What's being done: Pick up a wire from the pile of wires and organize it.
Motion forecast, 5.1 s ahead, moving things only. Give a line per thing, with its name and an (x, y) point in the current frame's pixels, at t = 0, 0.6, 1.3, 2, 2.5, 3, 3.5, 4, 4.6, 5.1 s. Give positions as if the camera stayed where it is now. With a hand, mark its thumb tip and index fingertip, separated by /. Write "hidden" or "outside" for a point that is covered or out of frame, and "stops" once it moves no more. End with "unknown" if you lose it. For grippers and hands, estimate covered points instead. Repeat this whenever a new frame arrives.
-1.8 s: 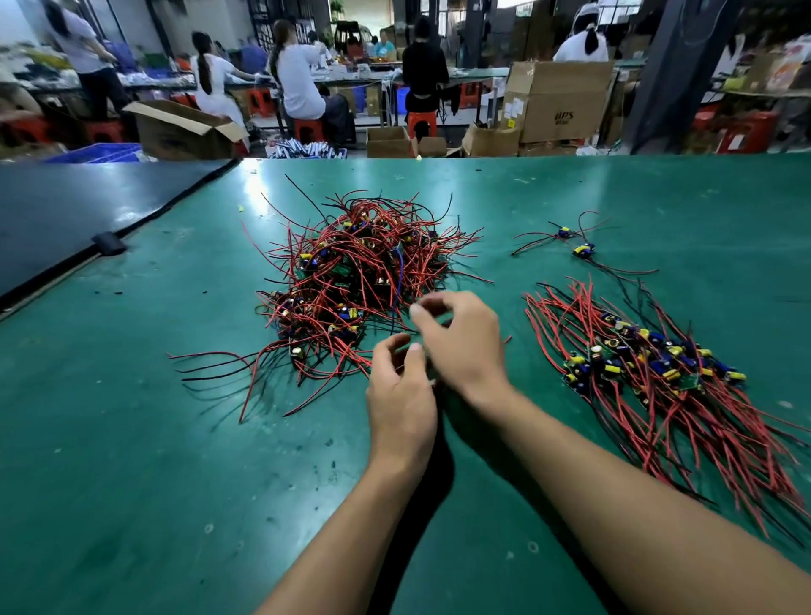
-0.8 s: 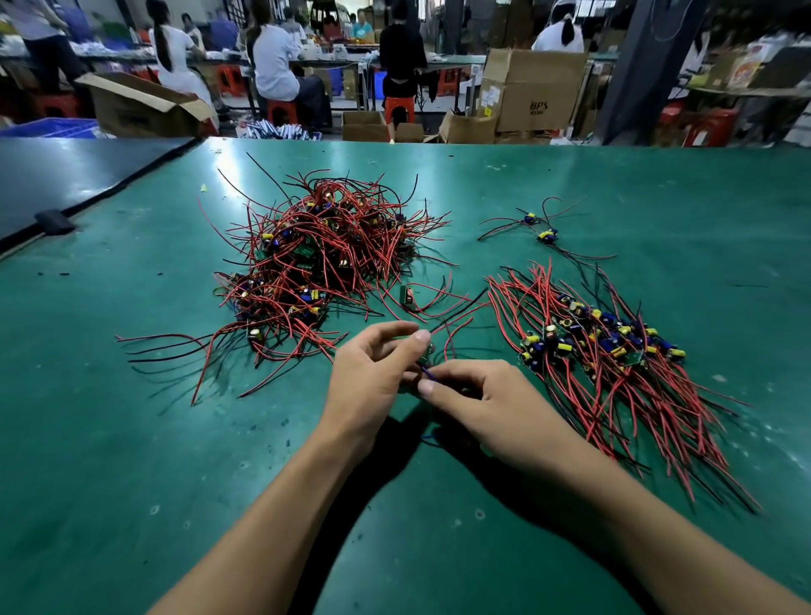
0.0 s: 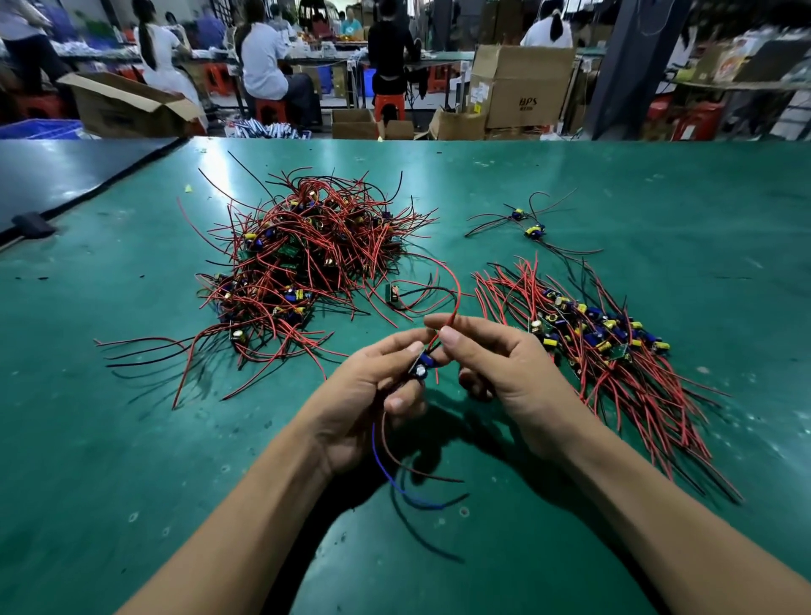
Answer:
small circuit module with red, black and blue wires: (422, 366) (443, 389) (445, 398) (448, 398) (447, 405) (448, 404) (439, 421) (434, 419) (424, 418) (417, 408)
left hand: (424, 348)/(446, 335) (456, 372)/(458, 369) (453, 378)/(453, 378) (456, 375)/(459, 380) (453, 373)/(457, 382) (457, 369)/(465, 381) (461, 382)/(462, 393) (453, 378)/(460, 389) (450, 375)/(453, 387) (444, 370)/(448, 382)
right hand: (444, 334)/(428, 326) (447, 337)/(450, 351) (441, 356)/(439, 360) (436, 345)/(435, 364) (455, 325)/(466, 353) (441, 334)/(446, 355) (477, 319)/(477, 331) (438, 339)/(431, 365) (454, 330)/(461, 362) (470, 313)/(482, 354)

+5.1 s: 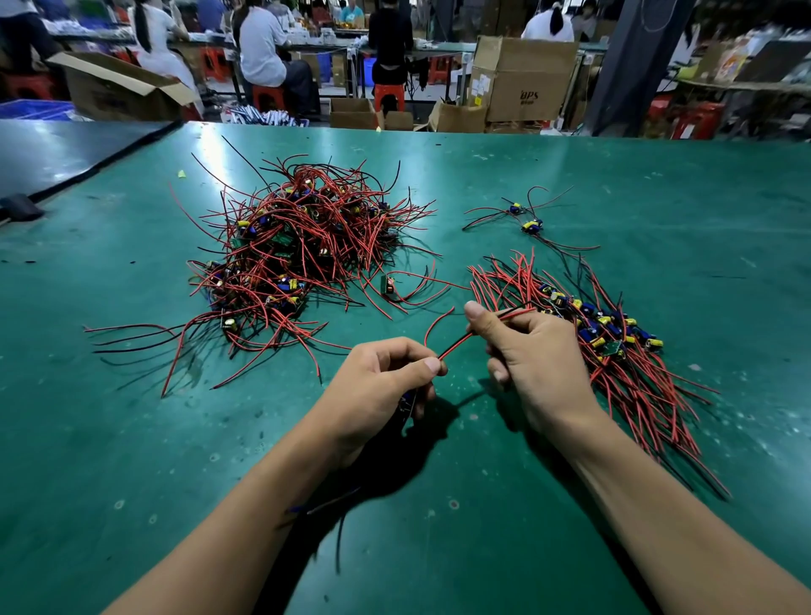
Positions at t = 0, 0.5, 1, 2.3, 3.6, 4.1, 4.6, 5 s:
small circuit module with red, black and blue wires: (408, 401) (402, 402) (400, 398) (452, 311) (449, 412) (449, 419) (448, 422) (432, 437)
left hand: (436, 363)/(440, 375) (430, 362)/(435, 373) (427, 360)/(435, 370) (426, 337)/(443, 325) (468, 393)/(460, 382) (450, 370)/(461, 388) (452, 377)/(469, 389) (447, 364)/(459, 379)
right hand: (464, 306)/(476, 347) (478, 310)/(474, 337) (488, 293)/(497, 326) (469, 301)/(461, 328) (448, 327)/(446, 345) (435, 348)/(441, 361) (461, 323)/(455, 337) (434, 351)/(426, 354)

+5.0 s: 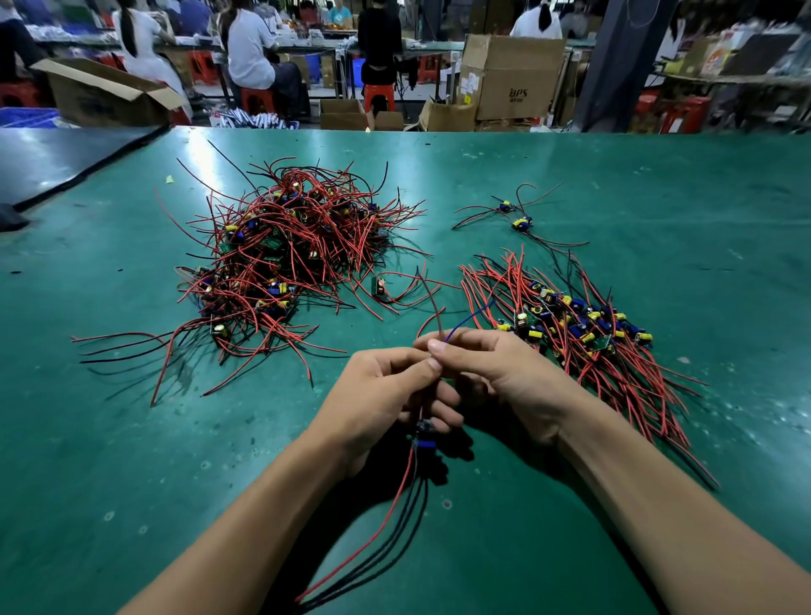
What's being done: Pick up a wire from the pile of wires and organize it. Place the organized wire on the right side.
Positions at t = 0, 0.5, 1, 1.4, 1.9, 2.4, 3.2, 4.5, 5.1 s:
small circuit module with red, black and blue wires: (424, 437) (417, 435) (418, 453) (412, 449) (405, 442) (385, 416) (390, 401) (500, 320) (500, 320)
yellow-blue circuit module with red and black wires: (378, 287) (378, 287) (378, 287) (378, 287) (378, 287) (378, 287) (378, 287) (383, 295) (386, 329)
left hand: (438, 364)/(450, 378) (446, 367)/(456, 385) (444, 364)/(455, 374) (440, 361)/(453, 378) (437, 355)/(450, 371) (363, 294)/(403, 309) (302, 282)/(377, 294) (367, 315)/(376, 321) (379, 308)/(404, 323)
right hand: (424, 351)/(417, 355) (455, 309)/(457, 327) (459, 303)/(443, 337) (441, 313)/(424, 348) (473, 297)/(456, 322) (495, 277)/(431, 320) (384, 390)/(395, 372) (374, 290)/(388, 299) (402, 332)/(394, 333)

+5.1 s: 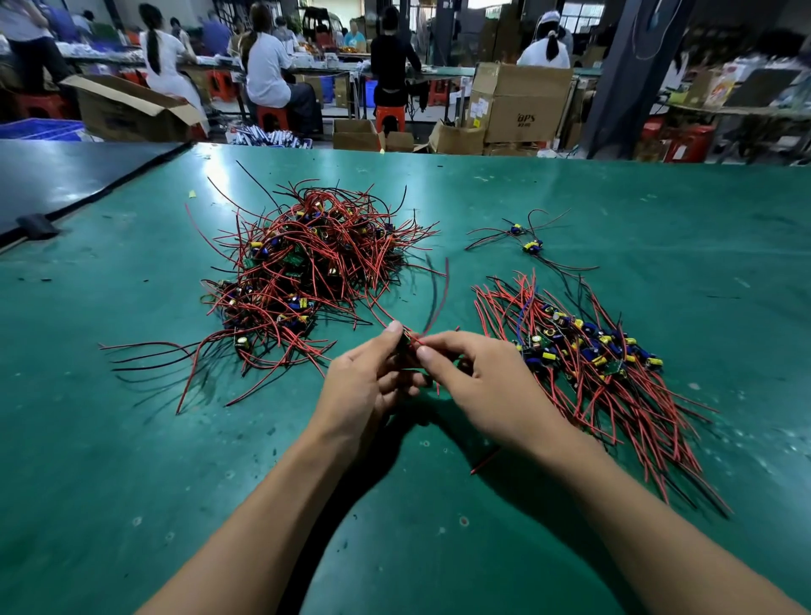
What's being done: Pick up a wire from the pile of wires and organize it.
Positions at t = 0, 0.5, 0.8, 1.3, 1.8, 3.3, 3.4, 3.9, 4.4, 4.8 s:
yellow-blue circuit module with red and black wires: (408, 347) (405, 357) (388, 353) (413, 385) (443, 410) (441, 409) (444, 410) (438, 420) (436, 416) (417, 385)
left hand: (401, 327)/(424, 342) (399, 362)/(407, 327) (383, 356)/(400, 322) (419, 374)/(434, 354) (444, 400)/(452, 394) (450, 381)/(453, 392) (452, 382)/(456, 393) (460, 395)/(459, 402) (454, 389)/(455, 396) (418, 353)/(421, 359)
right hand: (422, 351)/(413, 351) (443, 350)/(449, 343) (440, 372)/(442, 353) (431, 382)/(424, 362) (450, 351)/(446, 375) (438, 349)/(419, 372) (441, 345)/(422, 371) (502, 316)/(479, 333) (514, 316)/(516, 320) (465, 342)/(449, 348)

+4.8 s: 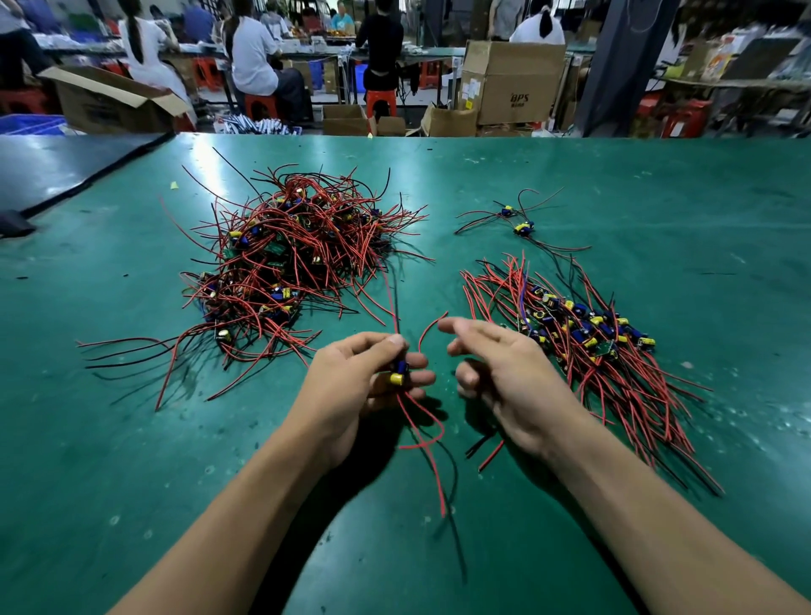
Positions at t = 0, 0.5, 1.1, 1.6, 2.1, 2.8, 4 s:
yellow-blue circuit module with red and black wires: (399, 373) (391, 335) (422, 365) (432, 400) (438, 406) (440, 419) (430, 411)
left hand: (401, 340)/(405, 346) (382, 315)/(390, 320) (428, 343)/(443, 355) (442, 379)/(444, 367) (450, 383)/(457, 379) (455, 393)/(458, 393) (450, 385)/(447, 386)
right hand: (449, 327)/(434, 333) (421, 331)/(417, 366) (434, 328)/(429, 353) (442, 324)/(430, 345) (440, 321)/(440, 356) (463, 311)/(472, 346) (483, 293)/(464, 333)

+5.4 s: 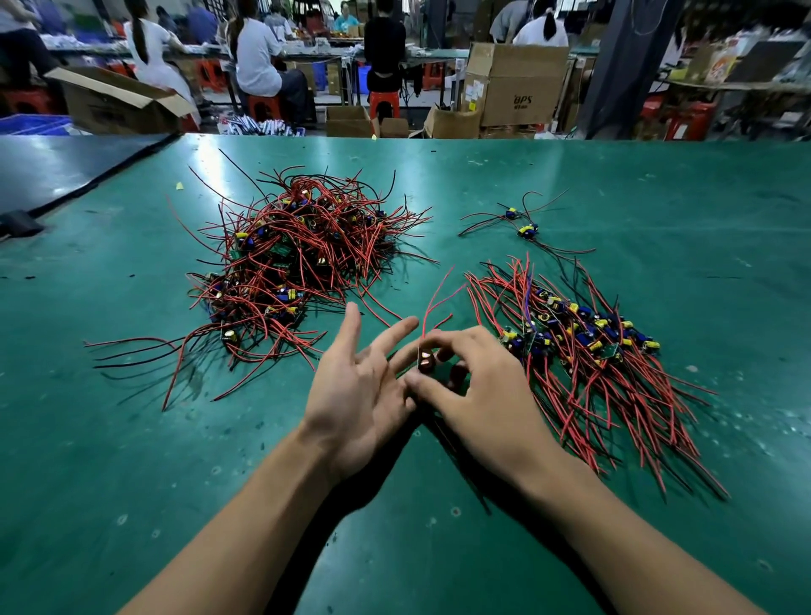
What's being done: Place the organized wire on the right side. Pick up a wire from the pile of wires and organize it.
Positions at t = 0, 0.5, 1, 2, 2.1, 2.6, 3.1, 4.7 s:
yellow-blue circuit module with red and black wires: (428, 363) (500, 346) (434, 338) stops
yellow-blue circuit module with red and black wires: hidden hidden hidden (331, 324) (361, 328) (393, 331) (390, 336) (414, 350)
left hand: (361, 303)/(425, 320) (370, 310)/(416, 338) (360, 327)/(365, 330) (358, 354)/(372, 343) (377, 359)/(391, 361) (382, 353)/(388, 343) (370, 365)/(379, 336) (414, 328)/(427, 340)
right hand: (416, 373)/(421, 350) (480, 334)/(485, 314) (393, 351)/(385, 340) (326, 333)/(333, 326) (353, 332)/(357, 329) (406, 331)/(403, 321) (386, 354)/(380, 336) (418, 339)/(428, 353)

